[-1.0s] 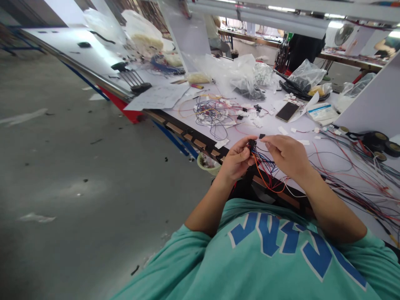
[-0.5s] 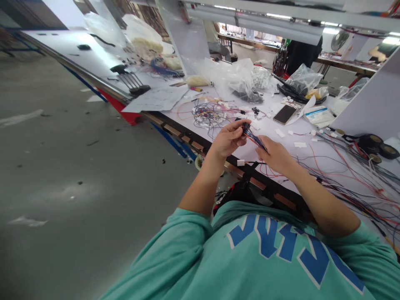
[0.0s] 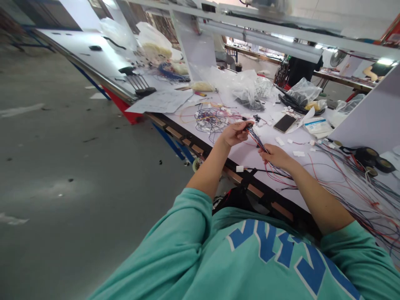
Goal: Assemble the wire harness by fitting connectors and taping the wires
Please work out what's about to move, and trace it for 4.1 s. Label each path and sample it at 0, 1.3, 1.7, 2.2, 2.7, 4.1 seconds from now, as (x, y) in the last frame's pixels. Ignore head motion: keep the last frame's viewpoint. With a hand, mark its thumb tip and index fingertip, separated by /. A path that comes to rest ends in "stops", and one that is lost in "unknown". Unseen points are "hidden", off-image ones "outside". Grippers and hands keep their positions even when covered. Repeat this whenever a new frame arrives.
multicolored wire harness with black connector: (262, 148) (280, 171) (280, 171) (282, 169) (281, 170) (288, 172)
yellow wire strands: hidden outside outside outside outside (377, 191)
left hand: (249, 124)/(252, 124) (306, 173)/(305, 169) (340, 218)/(333, 216) (339, 201)/(338, 204) (343, 206)/(342, 210) (371, 205)/(372, 214)
right hand: (261, 154)/(259, 154) (394, 240)/(390, 245) (371, 260)/(372, 255) outside/(391, 245) outside/(396, 238) outside

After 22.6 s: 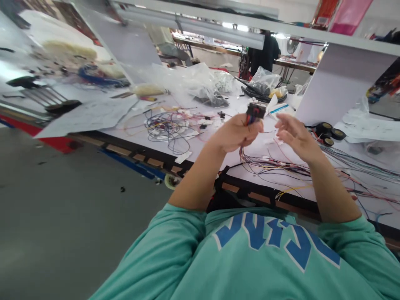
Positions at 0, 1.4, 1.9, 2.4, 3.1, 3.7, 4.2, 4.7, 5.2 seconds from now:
multicolored wire harness with black connector: (250, 157) (282, 159) (283, 158) (277, 159) stops
black tape roll: (328, 142) (330, 142) (324, 128) (296, 150) (290, 157) (287, 156) (287, 155) (290, 158) (286, 161)
left hand: (264, 118)/(255, 128) (284, 142)/(274, 146) (286, 146)/(277, 148) (279, 145)/(274, 149) (286, 159)/(284, 154) (280, 156)/(279, 161) (277, 155)/(276, 161) (277, 160)/(275, 164) (276, 148)/(272, 148)
right hand: (272, 139)/(268, 126) (332, 147)/(326, 145) (323, 133)/(320, 133) (296, 158)/(294, 161) (286, 162)/(284, 165) (282, 162)/(282, 165) (281, 161)/(282, 161) (282, 160)/(281, 155) (285, 158)/(281, 165)

